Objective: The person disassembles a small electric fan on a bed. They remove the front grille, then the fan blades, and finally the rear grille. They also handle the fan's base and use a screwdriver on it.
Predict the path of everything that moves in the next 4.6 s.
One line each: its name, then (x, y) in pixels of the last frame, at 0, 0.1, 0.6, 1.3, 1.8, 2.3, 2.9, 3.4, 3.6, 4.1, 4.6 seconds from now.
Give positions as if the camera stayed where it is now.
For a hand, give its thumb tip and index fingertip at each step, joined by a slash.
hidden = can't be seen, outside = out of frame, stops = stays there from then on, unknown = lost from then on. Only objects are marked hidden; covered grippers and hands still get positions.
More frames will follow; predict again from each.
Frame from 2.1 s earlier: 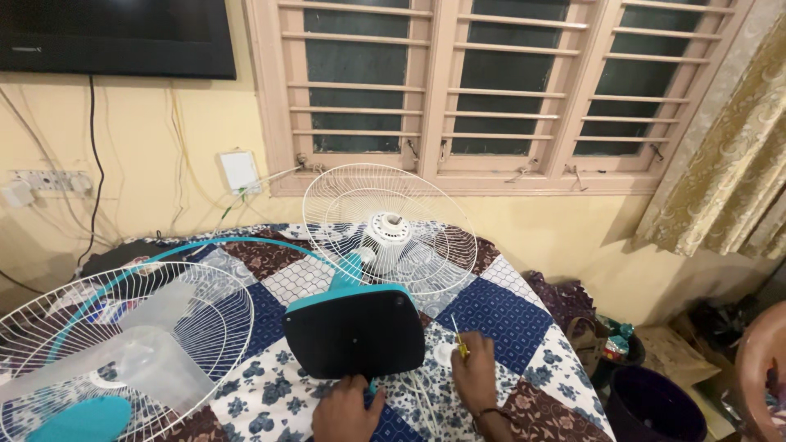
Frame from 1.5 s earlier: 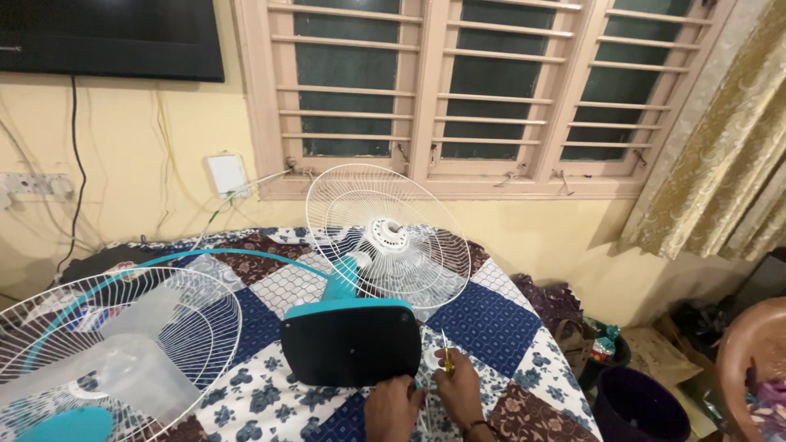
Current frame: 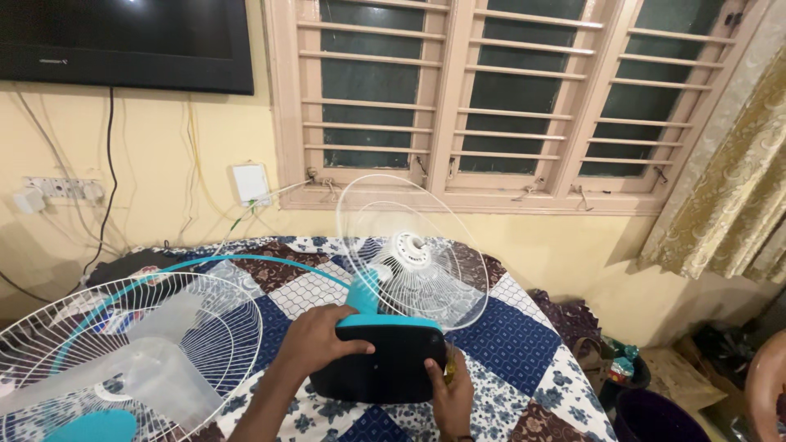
teal table fan with black base and white rear grille: (375, 313) (373, 314) (367, 319) (364, 318) (362, 309) stops
yellow-handled screwdriver: (450, 366) (449, 365) (442, 373) (442, 375) (462, 370) (467, 354) (432, 374) (428, 373) stops
left hand: (373, 353)/(355, 321) (371, 355)/(352, 324) (363, 350)/(347, 323) (430, 351)/(420, 327) (425, 336)/(412, 323) (415, 339)/(407, 322) (419, 340)/(407, 326) (411, 321)/(391, 316) (416, 331)/(395, 327) (420, 334)/(396, 332) (421, 335)/(393, 338)
right hand: (428, 358)/(437, 342) (427, 356)/(436, 339) (418, 365)/(429, 347) (422, 373)/(433, 355) (450, 384)/(453, 355) (452, 366)/(470, 341) (435, 394)/(434, 372) (431, 386)/(423, 364) (425, 386)/(411, 372) stops

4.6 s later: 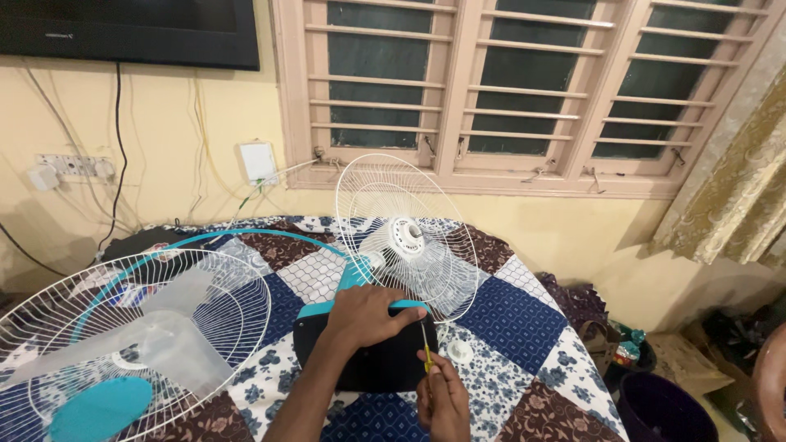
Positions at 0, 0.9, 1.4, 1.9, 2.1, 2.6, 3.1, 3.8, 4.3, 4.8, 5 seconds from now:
yellow-handled screwdriver: (427, 355) (430, 350) (433, 340) (450, 360) (456, 370) (434, 361) (434, 359) (433, 356) (435, 346) (459, 368) (451, 365)
left hand: (425, 315)/(397, 318) (427, 316)/(402, 313) (428, 311)/(403, 305) (411, 298)/(406, 274) (409, 315)/(412, 295) (388, 323)/(408, 287) (393, 330)/(398, 297) (389, 334)/(397, 297) (389, 337)/(396, 298) (382, 339)/(386, 307) (389, 337)/(388, 307)
right hand: (434, 368)/(420, 354) (432, 365)/(422, 353) (436, 365)/(440, 334) (454, 368)/(446, 352) (467, 371)/(442, 363) (449, 369)/(424, 362) (447, 365)/(422, 360) (442, 362)/(421, 359) (431, 360)/(442, 342) (456, 384)/(457, 356) (459, 389)/(455, 371)

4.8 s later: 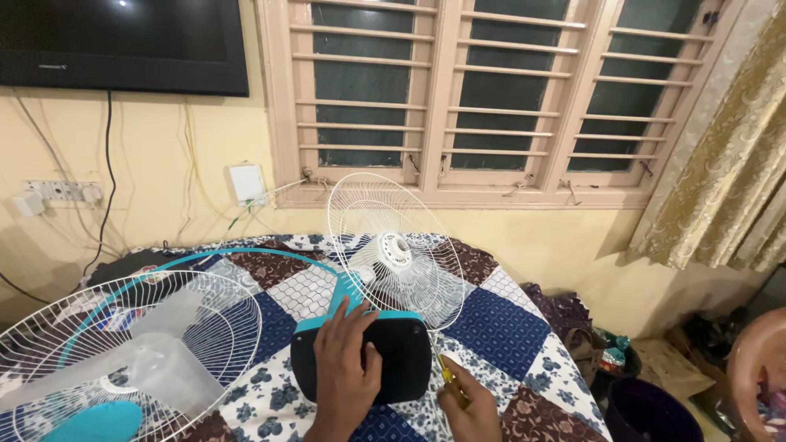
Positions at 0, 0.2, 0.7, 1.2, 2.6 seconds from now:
yellow-handled screwdriver: (446, 372) (439, 369) (418, 372) stops
left hand: (370, 345)/(373, 314) (377, 342)/(375, 314) (395, 347)/(394, 318) (373, 364)/(367, 336) (411, 368)/(419, 367)
right hand: (444, 388)/(443, 361) (446, 393)/(442, 376) (428, 396)/(416, 390) (426, 389)/(411, 383) (442, 361)/(430, 363)

